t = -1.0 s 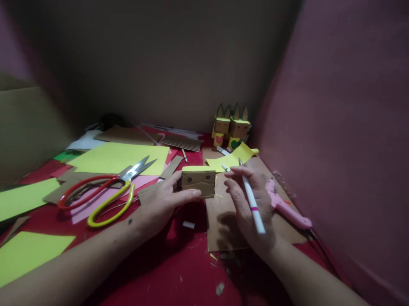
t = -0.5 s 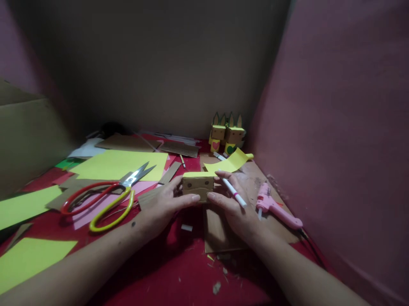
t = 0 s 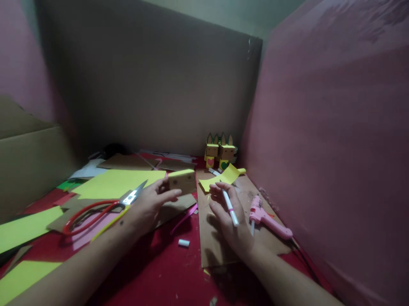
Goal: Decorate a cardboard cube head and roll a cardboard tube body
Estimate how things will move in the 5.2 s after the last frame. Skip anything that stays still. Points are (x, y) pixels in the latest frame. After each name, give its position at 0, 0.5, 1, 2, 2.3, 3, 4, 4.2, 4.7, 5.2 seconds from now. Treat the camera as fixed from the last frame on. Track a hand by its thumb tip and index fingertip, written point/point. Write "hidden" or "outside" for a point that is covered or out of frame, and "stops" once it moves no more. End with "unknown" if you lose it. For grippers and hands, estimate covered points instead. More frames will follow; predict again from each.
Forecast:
cardboard cube head: (182, 182) (172, 177) (171, 178) (184, 185) (192, 194) (198, 200) (199, 204) (183, 214) (161, 254) (173, 237)
white dual-tip marker: (229, 205) (222, 216) (220, 217) (221, 212) (225, 207) (227, 203) (225, 206) (228, 211) (192, 249) (212, 217)
white marker cap: (235, 219) (228, 234) (226, 234) (227, 229) (228, 218) (234, 212) (234, 214) (238, 222) (197, 271) (228, 219)
left hand: (183, 190)/(180, 181) (174, 183)/(172, 175) (173, 184)/(171, 176) (183, 192)/(183, 182) (191, 201)/(192, 188) (199, 215)/(194, 180) (198, 219)/(194, 198) (180, 235)/(181, 207) (155, 277)/(161, 239) (169, 265)/(168, 212)
right hand: (210, 202)/(214, 189) (207, 209)/(205, 199) (205, 212)/(203, 201) (206, 207)/(208, 196) (205, 203)/(213, 189) (207, 205)/(212, 190) (206, 205)/(209, 195) (209, 203)/(209, 198) (187, 237)/(179, 240) (190, 207)/(180, 211)

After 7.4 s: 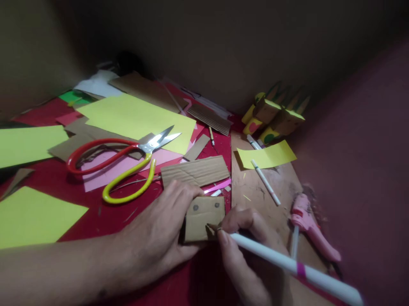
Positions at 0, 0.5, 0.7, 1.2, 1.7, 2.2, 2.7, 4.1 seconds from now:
white dual-tip marker: (281, 261) (272, 258) (270, 257) (272, 261) (281, 269) (274, 269) stops
white marker cap: (333, 286) (320, 282) (319, 279) (322, 286) (333, 297) (315, 291) (313, 289) hidden
left hand: (195, 232)/(205, 204) (200, 229)/(206, 203) (197, 228)/(204, 194) (196, 230)/(202, 192) (194, 232)/(203, 202) (197, 233)/(204, 204) stops
right hand: (222, 231)/(226, 245) (218, 227)/(221, 240) (216, 230)/(220, 237) (223, 231)/(222, 240) (223, 233)/(227, 248) stops

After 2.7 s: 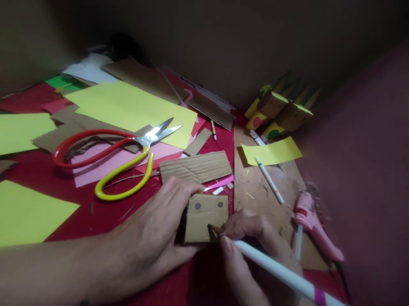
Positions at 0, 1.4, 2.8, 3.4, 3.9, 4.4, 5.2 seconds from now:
white dual-tip marker: (286, 275) (285, 276) (282, 275) (285, 262) (276, 245) outside outside
white marker cap: (334, 302) hidden hidden hidden (265, 300) outside outside
left hand: (200, 230)/(208, 202) (200, 231)/(207, 204) (200, 229)/(208, 199) (199, 232)/(210, 193) (215, 298)/(231, 246) (227, 278)/(232, 260) (238, 180)/(234, 175)
right hand: (222, 234)/(231, 250) (223, 236)/(231, 252) (229, 233)/(230, 252) (238, 228)/(241, 231) (253, 218)/(261, 195) (380, 223)/(335, 215) (374, 281)/(356, 264)

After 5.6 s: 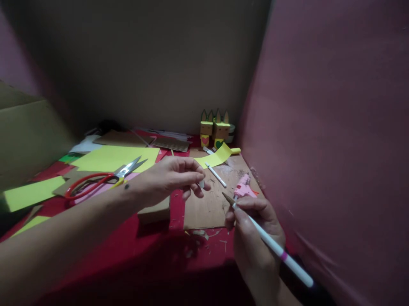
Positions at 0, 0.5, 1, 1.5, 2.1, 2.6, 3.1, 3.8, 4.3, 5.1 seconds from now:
cardboard cube head: (154, 212) (154, 212) (154, 212) (154, 212) (154, 212) (154, 212) (154, 212) (157, 205) stops
white dual-tip marker: (267, 239) (267, 245) (247, 230) (236, 200) (215, 182) (209, 183) (192, 184) (181, 175) (183, 191) (180, 195)
white marker cap: (202, 184) (203, 204) (204, 217) (204, 180) (229, 157) (209, 155) (190, 158) (198, 166) (202, 182) (195, 188)
white marker cap: (299, 272) (307, 269) (281, 237) (267, 217) hidden hidden hidden hidden (114, 205) (114, 205)
left hand: (207, 178)/(203, 182) (206, 210)/(204, 210) (204, 217)/(201, 223) (205, 193)/(208, 177) (219, 215)/(201, 249) (135, 181)/(140, 188) (137, 201)/(141, 203) (156, 228)/(159, 188) (159, 218)/(161, 193) (159, 218)/(161, 191)
right hand: (235, 209)/(240, 206) (229, 220)/(233, 225) (215, 216)/(220, 224) (212, 188)/(208, 186) (209, 163)/(215, 177) (206, 196)/(190, 156) (188, 184)/(181, 157) (167, 177)/(170, 181) (162, 202)/(163, 202) (160, 205)/(160, 204)

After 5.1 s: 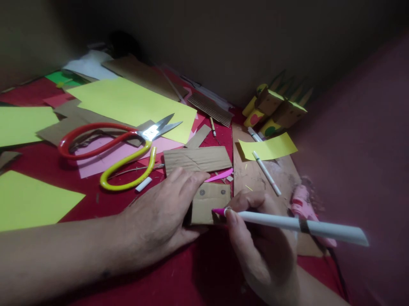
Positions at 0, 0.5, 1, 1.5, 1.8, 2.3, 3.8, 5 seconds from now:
white dual-tip marker: (281, 222) (286, 224) (289, 231) (287, 227) (290, 229) (290, 235) (291, 234) (291, 229)
white marker cap: (339, 233) (346, 237) (351, 247) (347, 242) (351, 243) (351, 252) (349, 251) (351, 245)

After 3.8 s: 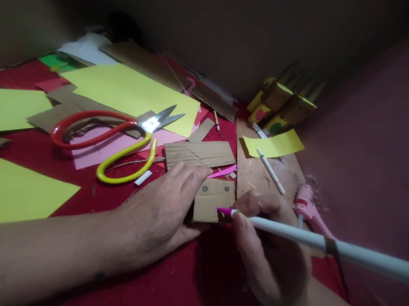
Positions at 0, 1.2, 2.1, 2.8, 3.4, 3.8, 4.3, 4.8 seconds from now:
white dual-tip marker: (304, 237) (304, 231) (317, 226) (300, 226) (298, 222) stops
white marker cap: (376, 261) (377, 254) (393, 242) (366, 243) (362, 234) (359, 233) stops
right hand: (235, 216)/(243, 223) (236, 213)/(244, 221) (254, 209)/(256, 219) (244, 211)/(244, 217) (244, 209)/(242, 217) (242, 209)/(241, 217) (241, 209)/(240, 216) (240, 207)/(238, 214)

